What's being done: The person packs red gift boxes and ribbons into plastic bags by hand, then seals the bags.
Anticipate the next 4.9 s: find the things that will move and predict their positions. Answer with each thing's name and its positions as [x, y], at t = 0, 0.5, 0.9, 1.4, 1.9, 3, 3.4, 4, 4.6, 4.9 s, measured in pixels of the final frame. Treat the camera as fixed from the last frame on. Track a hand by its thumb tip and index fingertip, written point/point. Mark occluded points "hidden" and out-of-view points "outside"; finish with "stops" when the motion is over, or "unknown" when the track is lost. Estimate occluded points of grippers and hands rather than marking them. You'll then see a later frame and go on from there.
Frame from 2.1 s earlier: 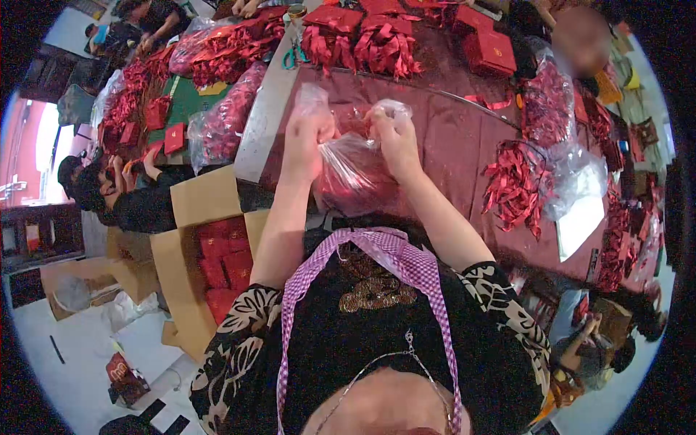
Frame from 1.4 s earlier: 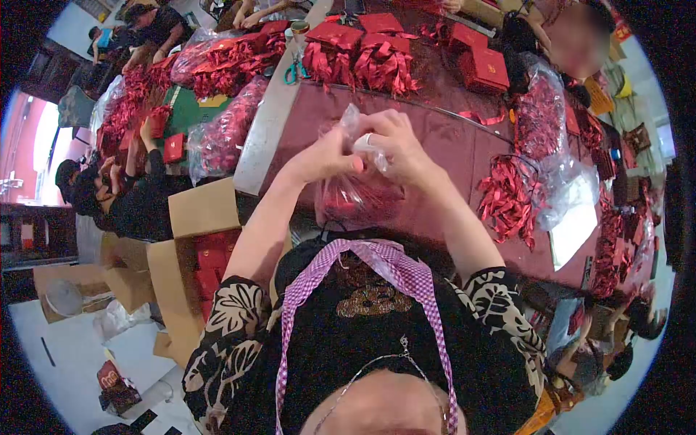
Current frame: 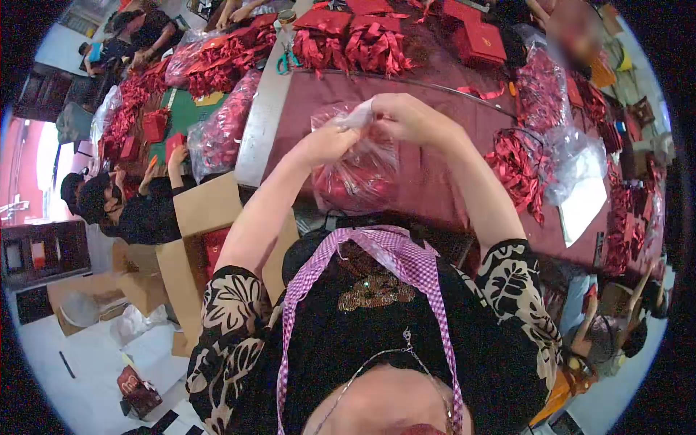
left hand: [362, 128]/[370, 131] [358, 107]/[368, 114] [354, 118]/[363, 118] [356, 140]/[365, 130] [353, 130]/[360, 114] [352, 134]/[359, 124] [354, 135]/[360, 126] [357, 146]/[363, 137] [352, 147]/[358, 138] [359, 147]/[355, 150]
right hand: [373, 122]/[361, 113] [368, 114]/[375, 116] [353, 153]/[365, 104] [376, 132]/[370, 103] [372, 133]/[371, 119] [387, 111]/[374, 101] [370, 110]/[365, 106] [373, 114]/[358, 113] [364, 119]/[363, 121] [366, 110]/[366, 112]

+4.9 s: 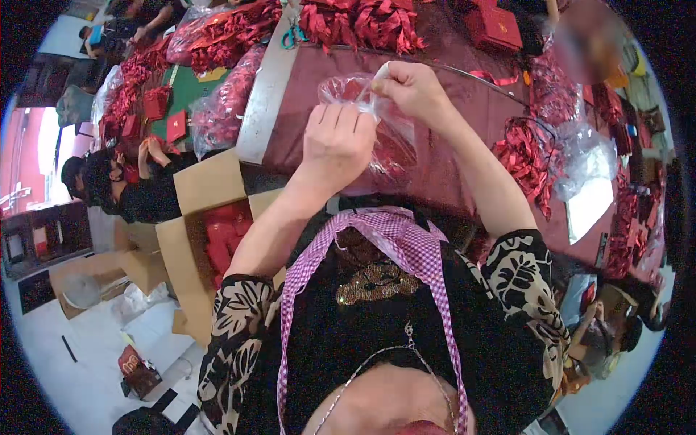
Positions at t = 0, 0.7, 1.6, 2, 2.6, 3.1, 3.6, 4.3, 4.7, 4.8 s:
clear plastic bag of red gift boxes and ribbons: [372, 135] [371, 137] [375, 146] [352, 129] [351, 96] [344, 93] [343, 97] [353, 115] [346, 111] [349, 117]
left hand: [365, 124]/[360, 127] [376, 157]/[367, 164] [383, 153]/[383, 151] [345, 65]/[342, 83] [356, 40]/[349, 51] [352, 79]/[346, 80] [343, 96]/[341, 96] [358, 70]/[359, 72] [346, 51]/[356, 60] [346, 52]/[356, 63]
right hand: [374, 85]/[374, 88] [378, 73]/[382, 73] [385, 73]/[380, 82] [375, 24]/[370, 41] [360, 13]/[360, 25] [349, 28]/[351, 37] [341, 45]/[342, 52] [350, 47]/[347, 53] [348, 72]/[346, 57] [352, 70]/[353, 59]

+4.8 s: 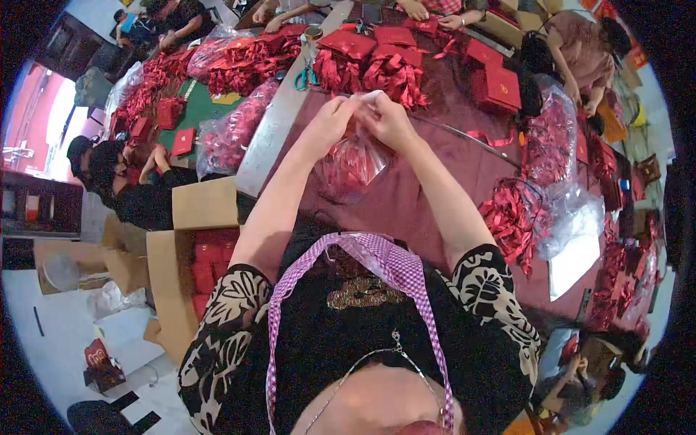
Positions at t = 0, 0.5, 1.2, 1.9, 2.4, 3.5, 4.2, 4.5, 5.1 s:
clear plastic bag of red gift boxes and ribbons: [349, 159] [334, 149] [333, 155] [342, 154] [349, 154] stops
left hand: [355, 99]/[363, 108] [352, 107]/[353, 104] [364, 119]/[368, 111] [350, 120]/[361, 122] [356, 140]/[356, 141] [357, 140]/[362, 131] [355, 146]/[348, 142] [357, 159]/[350, 159] [356, 166]/[351, 160]
right hand: [358, 113]/[361, 103] [359, 98]/[357, 94] [339, 104]/[329, 93] [376, 129]/[375, 126] [371, 151]/[371, 133] [368, 129]/[362, 120] [366, 137]/[364, 133] [365, 134]/[361, 130] [363, 132]/[359, 126]

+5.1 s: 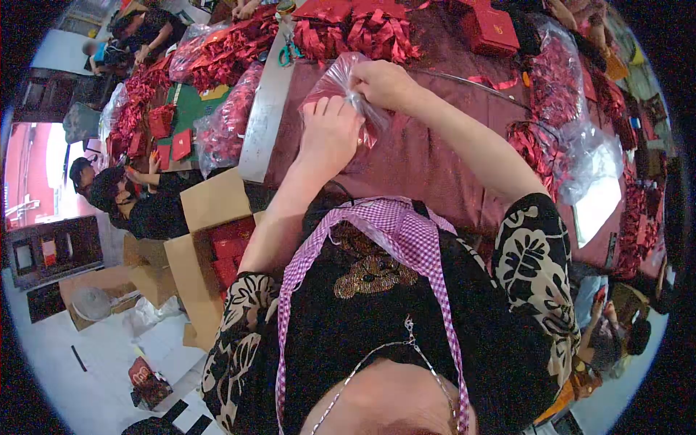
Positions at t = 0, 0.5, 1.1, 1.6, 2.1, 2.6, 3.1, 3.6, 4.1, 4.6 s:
clear plastic bag of red gift boxes and ribbons: [348, 111] [352, 107] [351, 105] [326, 99] [386, 134] [392, 134] [388, 138] [381, 139] [388, 135] [394, 140]
left hand: [355, 120]/[350, 114] [337, 77]/[319, 65] [315, 63]/[309, 73] [265, 99]/[274, 97] [353, 170]/[361, 170] [339, 118]/[326, 108] [370, 133]/[351, 107] [359, 134]/[337, 110] [331, 77]/[346, 84] [357, 97]/[356, 98]
right hand: [359, 88]/[354, 84] [422, 71]/[418, 60] [395, 119]/[388, 131] [367, 118]/[370, 115] [427, 121]/[432, 95] [461, 160]/[459, 153] [454, 128]/[456, 121] [442, 112]/[446, 103] [451, 97]/[447, 91] [441, 94]/[430, 86]

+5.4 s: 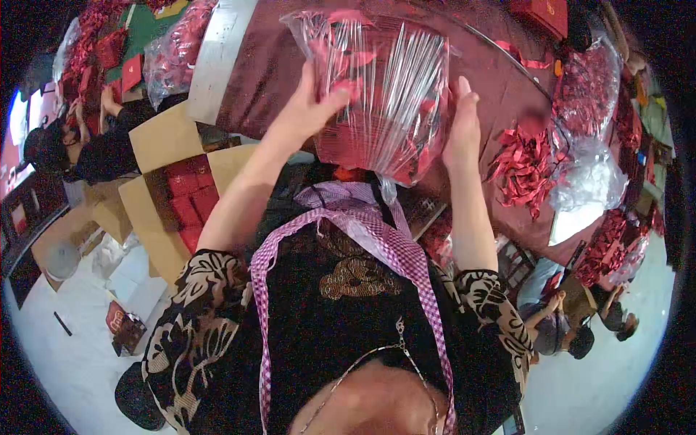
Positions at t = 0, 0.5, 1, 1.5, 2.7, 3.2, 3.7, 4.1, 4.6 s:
clear plastic bag of red gift boxes and ribbons: [377, 96] [380, 96] [376, 94] [375, 93] [404, 69] [414, 87] [425, 90] [428, 93] [406, 98]
left hand: [344, 85]/[325, 53] [355, 106]/[333, 61] [352, 101]/[330, 60] [317, 64]/[324, 60] [318, 40]/[343, 35] [369, 85]/[378, 82] [351, 60]/[373, 61] [355, 51]/[397, 62] [317, 60]/[346, 71]
right hand: [476, 86]/[458, 73] [454, 83]/[442, 69] [445, 80]/[437, 66] [448, 83]/[436, 72] [476, 45]/[466, 29] [425, 87]/[437, 49] [494, 67]/[484, 58] [478, 69]/[459, 61] [480, 78]/[452, 75]

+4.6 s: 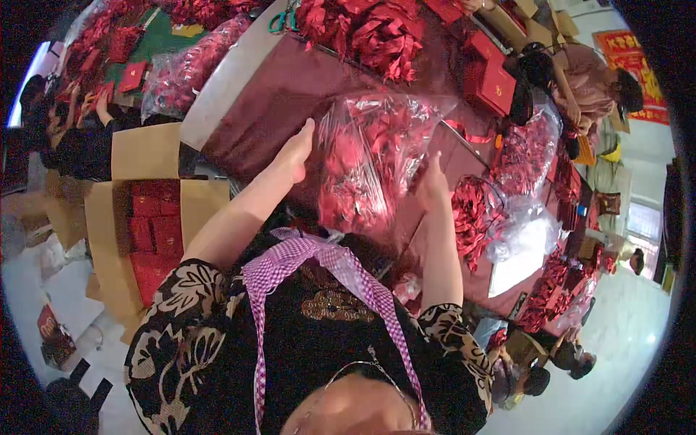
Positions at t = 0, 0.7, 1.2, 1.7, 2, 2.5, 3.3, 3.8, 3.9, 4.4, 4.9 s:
clear plastic bag of red gift boxes and ribbons: [372, 163] [397, 117] [363, 132] [357, 131] [359, 141] [358, 139] [355, 141] [355, 137] [356, 139] [362, 132] [362, 133]
left hand: [311, 118]/[330, 133] [330, 107]/[346, 94] [331, 158]/[330, 125] [341, 114]/[327, 98] [342, 123]/[328, 101] [343, 121]/[327, 99] [343, 166]/[319, 131] [326, 141]/[297, 122] [312, 118]/[298, 113] [330, 117]/[342, 134] [312, 88]/[304, 69]
right hand: [434, 150]/[411, 147] [477, 142]/[449, 126] [411, 156]/[412, 141] [400, 123]/[402, 114] [398, 134]/[407, 119] [392, 133]/[402, 122] [349, 174]/[370, 141] [394, 158]/[403, 135] [406, 147]/[410, 133] [365, 124]/[383, 100] [391, 200]/[411, 179]

